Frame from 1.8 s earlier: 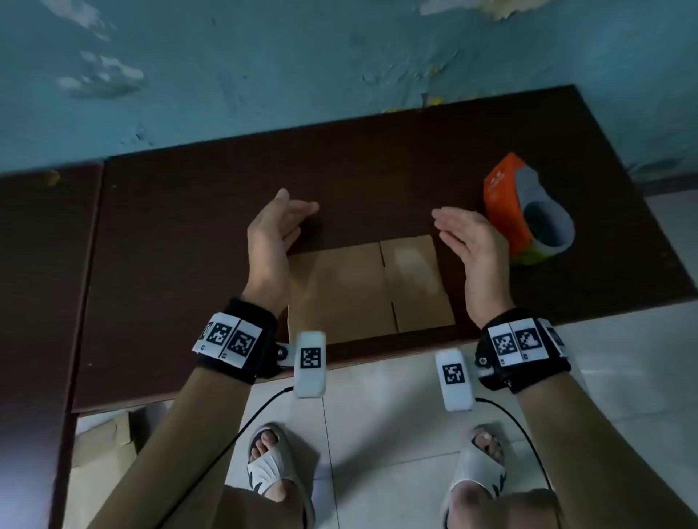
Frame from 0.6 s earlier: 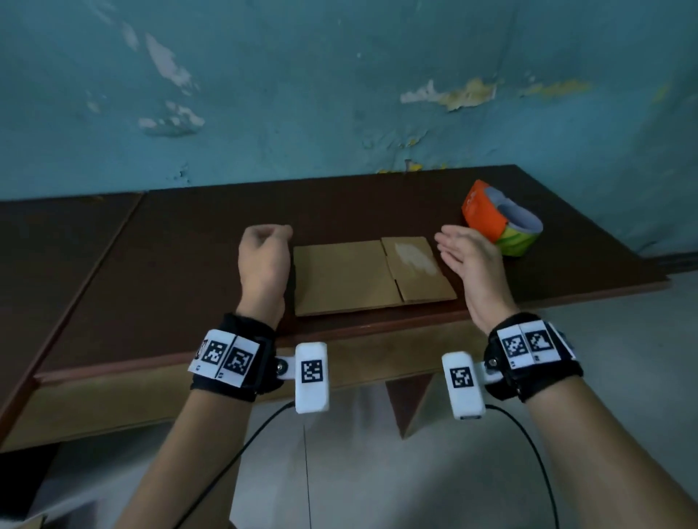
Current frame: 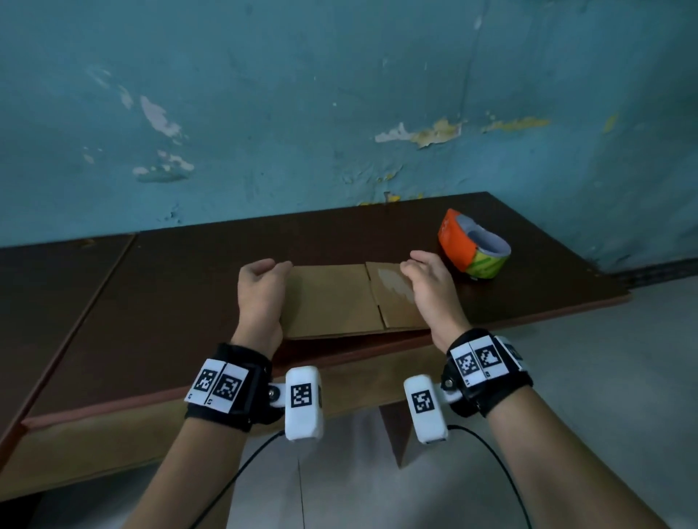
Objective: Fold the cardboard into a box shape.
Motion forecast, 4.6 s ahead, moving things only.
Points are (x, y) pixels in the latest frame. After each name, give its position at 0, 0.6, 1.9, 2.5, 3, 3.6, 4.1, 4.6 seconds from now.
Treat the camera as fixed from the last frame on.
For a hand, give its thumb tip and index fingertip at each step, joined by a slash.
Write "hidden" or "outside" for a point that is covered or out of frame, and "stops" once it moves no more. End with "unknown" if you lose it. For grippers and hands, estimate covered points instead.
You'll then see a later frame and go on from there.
small brown cardboard box: (354, 300) (340, 273) (359, 282) stops
left hand: (289, 261)/(273, 260) (298, 235)/(292, 234) (313, 262)/(328, 237) (300, 230)/(347, 236) (317, 266)/(325, 226) (320, 276)/(328, 232) (318, 275)/(329, 234) (320, 274)/(330, 237)
right hand: (404, 261)/(408, 250) (406, 233)/(410, 212) (413, 237)/(404, 223) (414, 235)/(405, 220) (414, 236)/(404, 220) (417, 232)/(405, 223) (392, 260)/(402, 229) (409, 265)/(404, 230)

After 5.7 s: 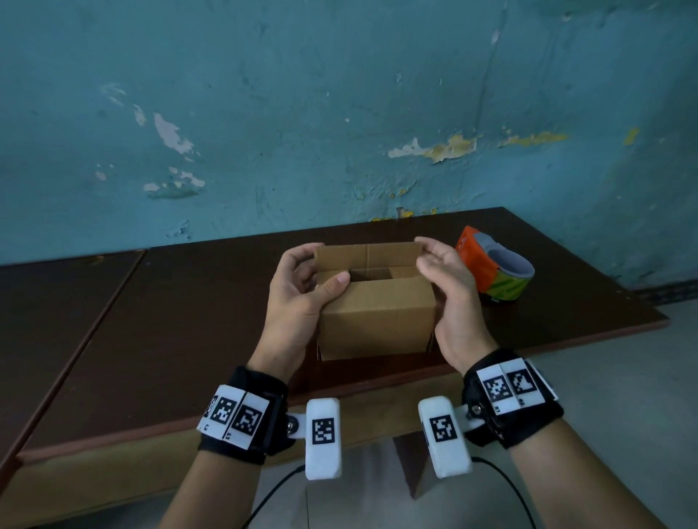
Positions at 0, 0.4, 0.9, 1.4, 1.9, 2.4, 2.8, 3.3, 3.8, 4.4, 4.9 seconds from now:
orange tape dispenser with tape roll: (494, 264) (494, 264) (494, 264) (494, 264) (494, 264) (494, 264) (494, 264) (494, 264) (494, 264) (493, 257) (486, 237)
left hand: (347, 279)/(324, 252) (345, 282)/(331, 258) (345, 278)/(332, 259) (344, 271)/(330, 282) (348, 275)/(349, 275) (348, 284)/(348, 277) (351, 282)/(349, 282) (349, 284)/(347, 282) (345, 284)/(347, 270) stops
right hand: (421, 261)/(417, 243) (404, 284)/(410, 249) (403, 285)/(412, 244) (406, 274)/(401, 274) (406, 279)/(404, 265) (401, 279)/(404, 264) (402, 281)/(406, 268) (404, 280)/(408, 266) (452, 253)/(451, 245) (493, 268)/(515, 245) (509, 229)/(511, 244)

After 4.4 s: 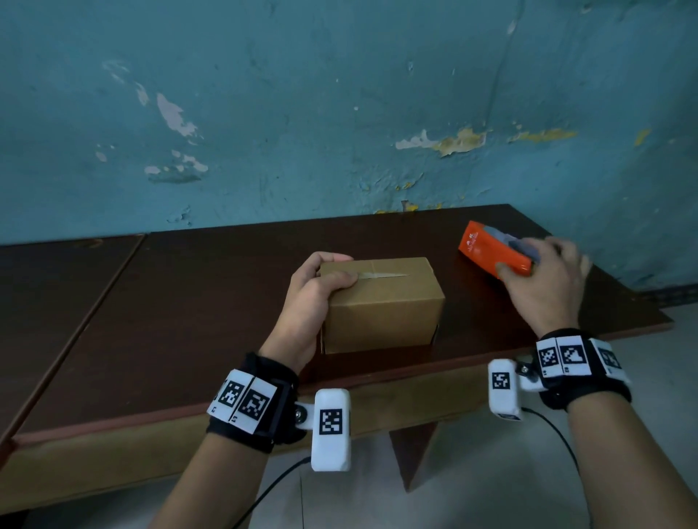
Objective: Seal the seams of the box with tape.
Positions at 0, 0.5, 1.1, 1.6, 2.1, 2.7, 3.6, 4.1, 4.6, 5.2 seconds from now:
small brown cardboard box: (381, 304) (385, 303) (395, 309) (387, 311) stops
orange tape dispenser with tape roll: (502, 253) (498, 232) (366, 218) (355, 233) (345, 243) (350, 251) (350, 253) (347, 251) (346, 250) (348, 244)
left hand: (352, 276)/(352, 265) (356, 273)/(356, 262) (370, 279)/(368, 271) (272, 232)/(313, 258) (295, 256)/(301, 262) (296, 307)/(311, 302) (283, 310)/(299, 307) (315, 304)/(316, 317) (322, 307)/(320, 318) (316, 301)/(318, 314)
right hand: (500, 265)/(523, 242) (519, 225)/(520, 240) (422, 195)/(393, 216) (410, 208)/(386, 229) (403, 209)/(369, 239) (386, 270)/(386, 250) (391, 270)/(391, 254) (391, 271)/(395, 253) (381, 255)/(381, 223) (382, 250)/(386, 231)

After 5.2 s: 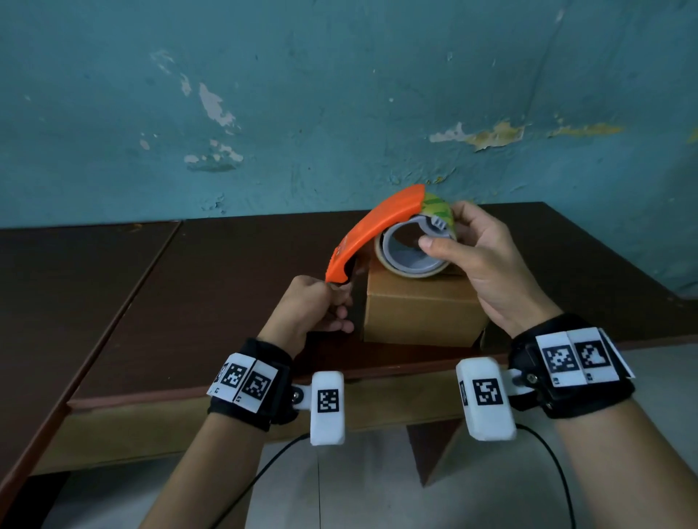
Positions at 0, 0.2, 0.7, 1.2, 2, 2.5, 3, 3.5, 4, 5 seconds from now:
orange tape dispenser with tape roll: (398, 231) (415, 230) (417, 230) (417, 229) (418, 228) (417, 228) (418, 227) (419, 226) (425, 230) (523, 218)
left hand: (347, 291)/(349, 303) (342, 288)/(347, 298) (328, 288)/(335, 302) (358, 297)/(361, 311) (362, 292)/(352, 292) (363, 276)/(363, 290) (360, 286)/(379, 247) (413, 280)/(391, 241) (408, 284)/(384, 239) (391, 278)/(372, 244)
right hand: (420, 242)/(424, 223) (436, 244)/(440, 218) (444, 248)/(447, 223) (445, 246)/(448, 221) (445, 248)/(448, 222) (446, 247)/(449, 222) (446, 245)/(449, 222) (447, 244)/(447, 220) (457, 255)/(450, 225) (558, 235)/(555, 200)

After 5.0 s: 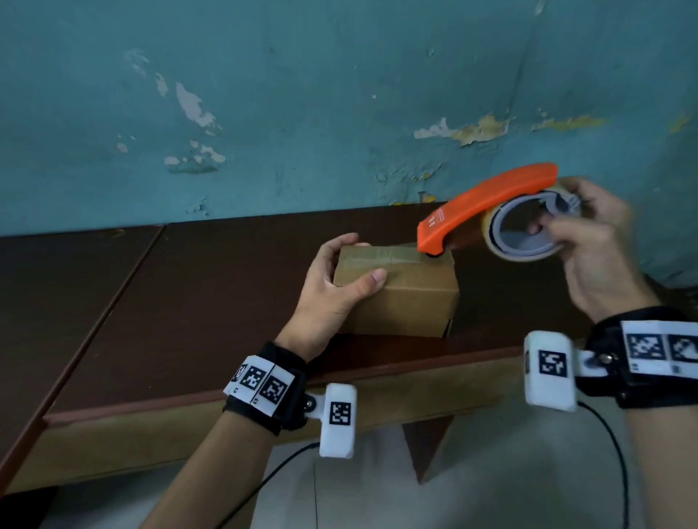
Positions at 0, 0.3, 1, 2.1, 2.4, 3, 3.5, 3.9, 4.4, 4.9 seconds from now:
orange tape dispenser with tape roll: (505, 212) (505, 215) (507, 196) (504, 220) (503, 225) (509, 219) (513, 206) (510, 216) (509, 221) (510, 224)
left hand: (376, 276)/(356, 243) (381, 275)/(355, 235) (385, 276)/(360, 232) (382, 275)/(365, 232) (384, 275)/(365, 232) (382, 275)/(367, 234) (383, 274)/(358, 244) (380, 274)/(356, 260) (382, 274)/(354, 264) (383, 278)/(382, 258)
right hand: (540, 228)/(536, 192) (538, 233)/(536, 203) (544, 217)/(542, 175) (538, 243)/(529, 190) (535, 244)/(530, 182) (540, 242)/(536, 187) (544, 232)/(547, 164) (539, 242)/(542, 179) (540, 246)/(536, 186) (541, 251)/(535, 189)

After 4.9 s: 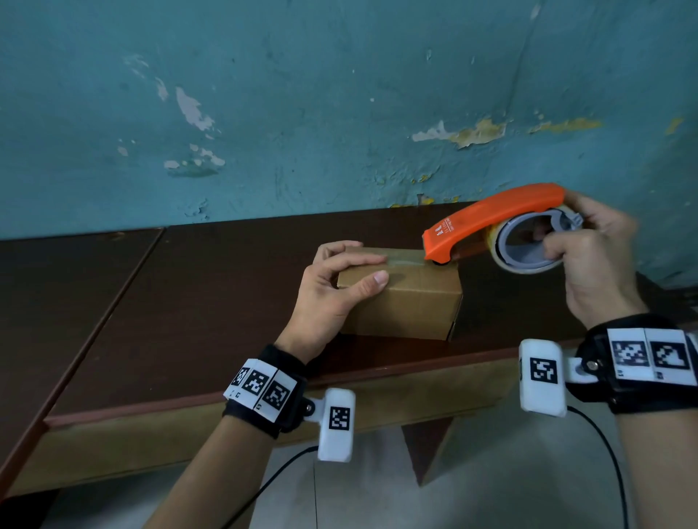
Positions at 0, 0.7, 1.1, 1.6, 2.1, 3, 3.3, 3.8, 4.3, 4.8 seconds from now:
left hand: (383, 280)/(381, 261) (382, 277)/(384, 259) (385, 268)/(387, 255) (376, 253)/(384, 234) (423, 280)/(397, 241) (436, 324)/(414, 232) (458, 312)/(406, 232) (480, 288)/(397, 256) (478, 285)/(420, 249) (483, 286)/(411, 257)
right hand: (539, 253)/(533, 192) (537, 260)/(530, 195) (538, 258)/(533, 195) (537, 262)/(533, 201) (538, 264)/(532, 207) (541, 263)/(537, 198) (541, 261)/(536, 200) (545, 261)/(542, 191) (534, 229)/(578, 181) (495, 234)/(486, 223)

